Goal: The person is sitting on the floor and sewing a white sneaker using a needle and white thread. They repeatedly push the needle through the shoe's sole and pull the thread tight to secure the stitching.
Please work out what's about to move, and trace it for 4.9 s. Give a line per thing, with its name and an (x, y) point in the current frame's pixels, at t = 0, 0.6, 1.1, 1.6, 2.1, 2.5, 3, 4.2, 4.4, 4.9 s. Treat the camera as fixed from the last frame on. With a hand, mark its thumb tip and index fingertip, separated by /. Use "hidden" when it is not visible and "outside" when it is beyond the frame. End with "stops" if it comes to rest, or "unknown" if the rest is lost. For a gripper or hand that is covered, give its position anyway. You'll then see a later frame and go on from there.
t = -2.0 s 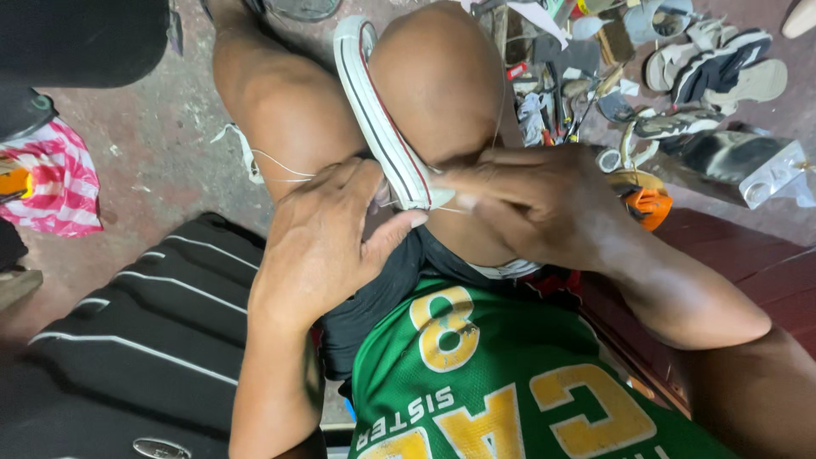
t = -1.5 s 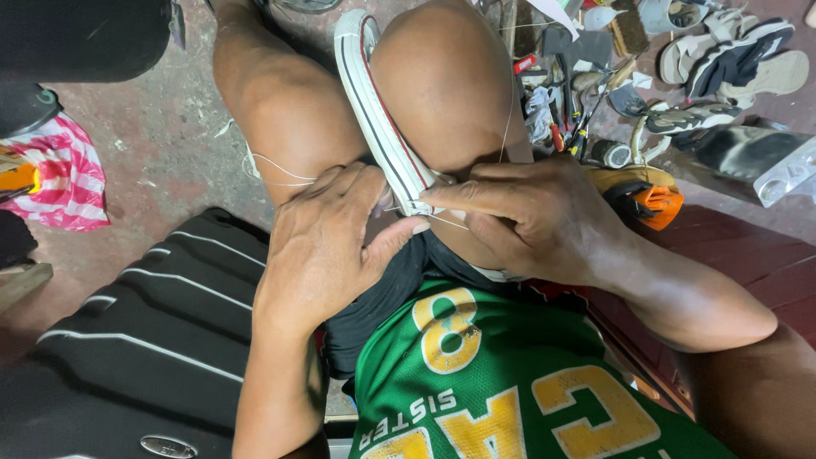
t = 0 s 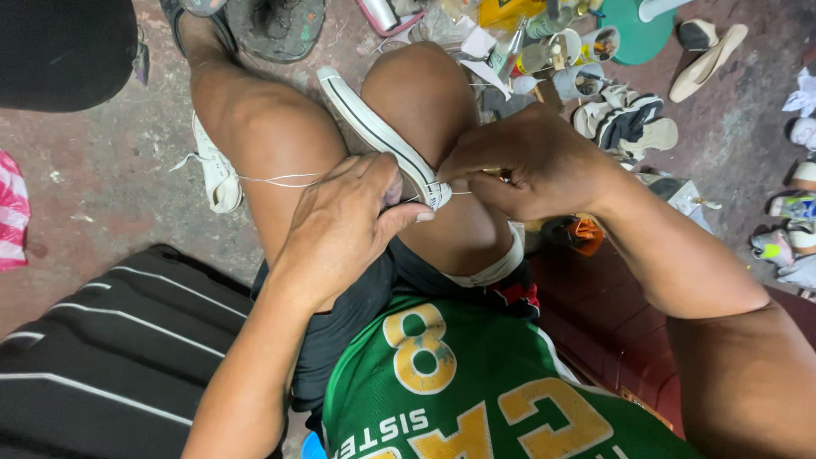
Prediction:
white sneaker: (385, 138) (380, 137) (381, 145) (383, 144) (378, 141) (376, 135) (380, 133) (421, 130) (429, 133) (371, 110)
sewing awl needle: (488, 173) (477, 175) (469, 170) (428, 183) hidden hidden hidden hidden hidden hidden
white thread: (287, 179) (287, 177) (276, 183) (363, 208) (361, 216) (295, 207) (294, 203) (462, 175) (410, 190) (362, 204)
left hand: (428, 214)/(392, 187) (425, 213)/(392, 188) (390, 205)/(354, 197) (353, 218)/(328, 189) (308, 204)/(330, 202) (379, 206)/(375, 195) (395, 201)/(366, 136) (416, 196)/(414, 184) (389, 195)/(369, 140) (420, 219)/(348, 127)
right hand: (473, 180)/(450, 174) (454, 181)/(445, 178) (441, 185)/(443, 176) (446, 186)/(452, 180) (438, 199)/(435, 191) (436, 200)/(436, 192) (437, 190)/(465, 177) (474, 225)/(475, 183) (475, 212)/(469, 180) (412, 208)/(406, 193)

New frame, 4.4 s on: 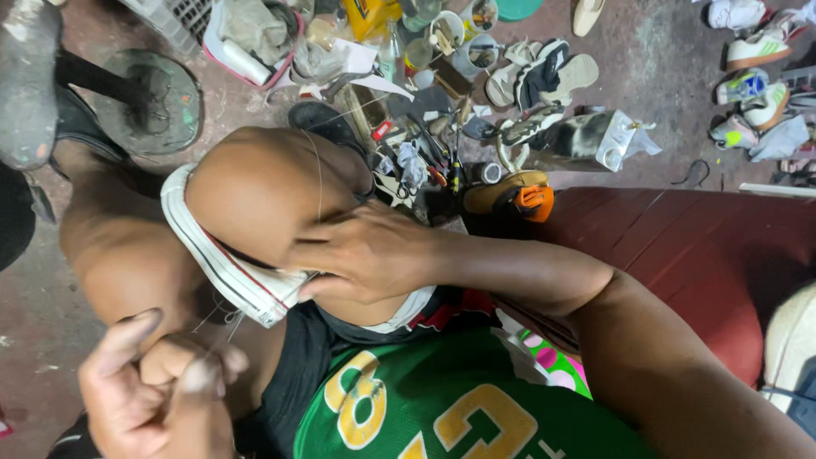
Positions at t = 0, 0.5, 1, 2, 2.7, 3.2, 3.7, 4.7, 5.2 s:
white sneaker: (223, 261) (155, 271) (185, 288) (191, 259) (206, 252) (190, 255) (195, 259) (192, 262) (189, 254)
sewing awl needle: hidden hidden hidden (278, 298) (287, 261) (274, 277) (269, 286) (293, 264) (247, 229)
white thread: (229, 325) (191, 360) (317, 178) (232, 312) (234, 312) (182, 345) (132, 342) (212, 326) (105, 347)
left hand: (205, 346)/(156, 310) (272, 328)/(122, 314) (301, 329)/(150, 302) (199, 346)/(199, 348) (208, 343)/(209, 340) (124, 390)/(115, 425) (203, 343)/(163, 331) (224, 335)/(203, 328) (252, 317)/(213, 335)
right hand: (310, 305)/(296, 273) (257, 325)/(245, 314) outside (258, 328)/(229, 289) (277, 303)/(248, 262) (253, 319)/(227, 280) (274, 331)/(226, 253) (280, 288)/(286, 269) (238, 264)/(258, 275)

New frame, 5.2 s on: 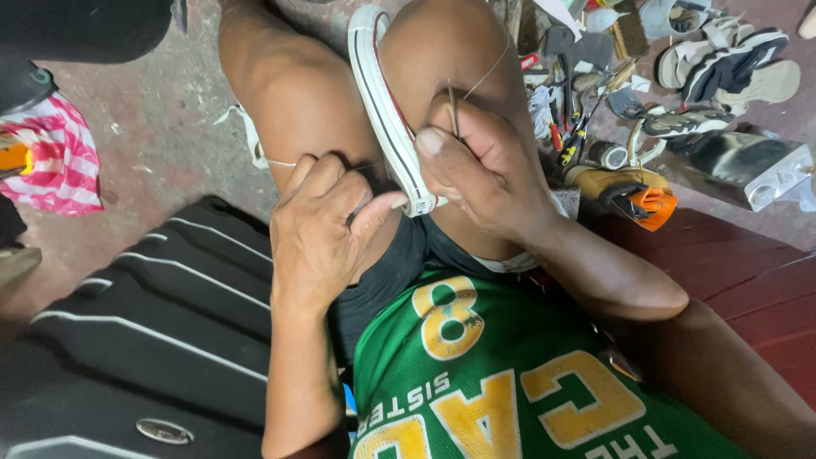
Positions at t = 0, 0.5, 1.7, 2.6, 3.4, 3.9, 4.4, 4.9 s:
white sneaker: (386, 115) (377, 127) (400, 87) (399, 84) (379, 87) (384, 82) (377, 97) (370, 107)
sewing awl needle: (454, 117) (432, 193) hidden hidden (498, 163) (490, 162) (482, 167) (489, 160)
white thread: (283, 163) (286, 176) (321, 127) (320, 138) (301, 152) (308, 131) (298, 143) (360, 190)
left hand: (403, 205)/(363, 203) (426, 203)/(371, 182) (436, 202)/(392, 170) (434, 203)/(400, 157) (430, 201)/(403, 166) (432, 196)/(403, 164) (418, 190)/(375, 176) (313, 211)/(284, 176)
right hand: (427, 149)/(436, 170) (413, 216)/(409, 163) (478, 196)/(445, 170) (488, 205)/(453, 172) (474, 171)/(455, 161) (465, 171)/(453, 165) (445, 172)/(453, 169) (437, 172)/(441, 174)

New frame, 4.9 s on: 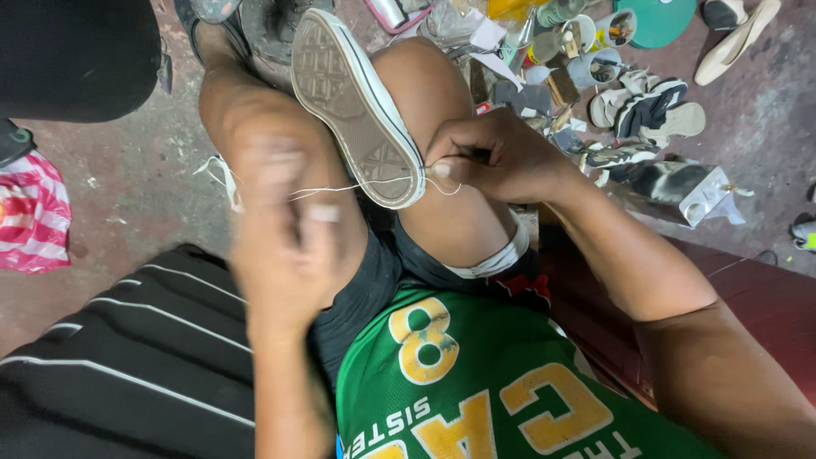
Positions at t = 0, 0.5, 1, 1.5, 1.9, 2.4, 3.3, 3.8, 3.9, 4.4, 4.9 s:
white sneaker: (358, 110) (371, 103) (379, 110) (376, 114) (372, 112) (368, 107) (375, 97) (379, 104) (376, 106) (373, 102) (368, 112)
sewing awl needle: (465, 154) (461, 161) hidden hidden hidden hidden (491, 172) hidden hidden hidden (436, 175)
white thread: (351, 186) (354, 195) (298, 174) (293, 177) (293, 181) (421, 162) (440, 180) (296, 186) (446, 137) (441, 151) (366, 178)
left hand: (306, 206)/(280, 173) (292, 188)/(300, 190) (374, 178)/(375, 171) (377, 179)/(363, 153) (389, 178)/(371, 147) (410, 184)/(363, 130) (386, 185)/(384, 120) (423, 204)/(366, 101) (424, 207)/(365, 99) (424, 199)/(348, 85) (362, 202)/(345, 161)
right hand: (420, 166)/(424, 170) (431, 171)/(424, 164) (430, 177)/(421, 165) (421, 183)/(432, 165) (418, 183)/(471, 166) (463, 162)/(488, 157) (456, 193)/(454, 182) (461, 152)/(458, 146) (527, 91)/(518, 80) (575, 116)/(581, 117) (414, 216)/(397, 158)

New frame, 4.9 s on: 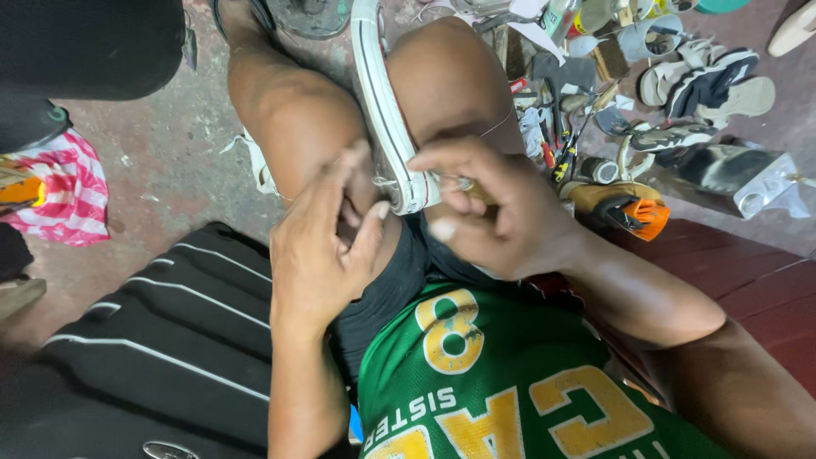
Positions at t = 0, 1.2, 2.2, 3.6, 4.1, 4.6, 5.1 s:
white sneaker: (386, 112) (386, 106) (390, 113) (404, 98) (397, 114) (397, 123) (385, 128)
sewing awl needle: (459, 184) (425, 170) hidden (479, 112) (472, 171) (467, 216) hidden
white thread: (383, 182) (347, 171) (372, 187) (321, 153) (317, 143) (324, 153) (439, 144)
left hand: (378, 207)/(361, 164) (331, 183)/(302, 147) (348, 196)/(345, 210) (448, 200)/(418, 161) (423, 209)/(391, 183) (416, 224)/(411, 191) (389, 217)/(363, 196)
right hand: (433, 227)/(417, 163) (402, 214)/(403, 133) (407, 215)/(404, 133) (456, 141)/(467, 168) (435, 217)/(437, 139) (430, 225)/(430, 156) (505, 176)/(484, 165)

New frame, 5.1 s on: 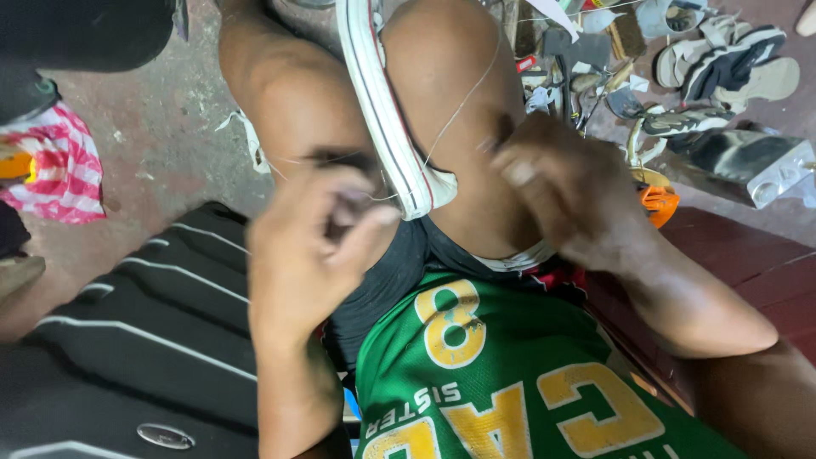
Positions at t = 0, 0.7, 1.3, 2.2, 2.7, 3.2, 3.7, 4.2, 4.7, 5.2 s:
white sneaker: (384, 117) (389, 105) (393, 101) (391, 101) (392, 105) (390, 110) (382, 121) (393, 116) stops
sewing awl needle: hidden hidden hidden (463, 169) (451, 171) (446, 167) (425, 183) hidden hidden hidden
white thread: (440, 134) (464, 116) (472, 110) (277, 175) (279, 175) (383, 202) (387, 202) (401, 189) (299, 203) (464, 152)
left hand: (388, 210)/(360, 187) (421, 206)/(396, 182) (429, 200)/(397, 183) (432, 196)/(396, 171) (429, 195)/(396, 170) (389, 211)/(366, 205) (361, 191)/(372, 186) (395, 186)/(382, 172) (403, 187)/(387, 164) (439, 198)/(380, 157)
right hand: (507, 167)/(486, 156) (485, 196)/(445, 173) (491, 203)/(452, 171) (483, 175)/(460, 168) (461, 173)/(460, 168) (459, 174)/(461, 165) (447, 191)/(446, 179) (461, 182)/(451, 175) (444, 187)/(476, 156) (498, 152)/(551, 140)

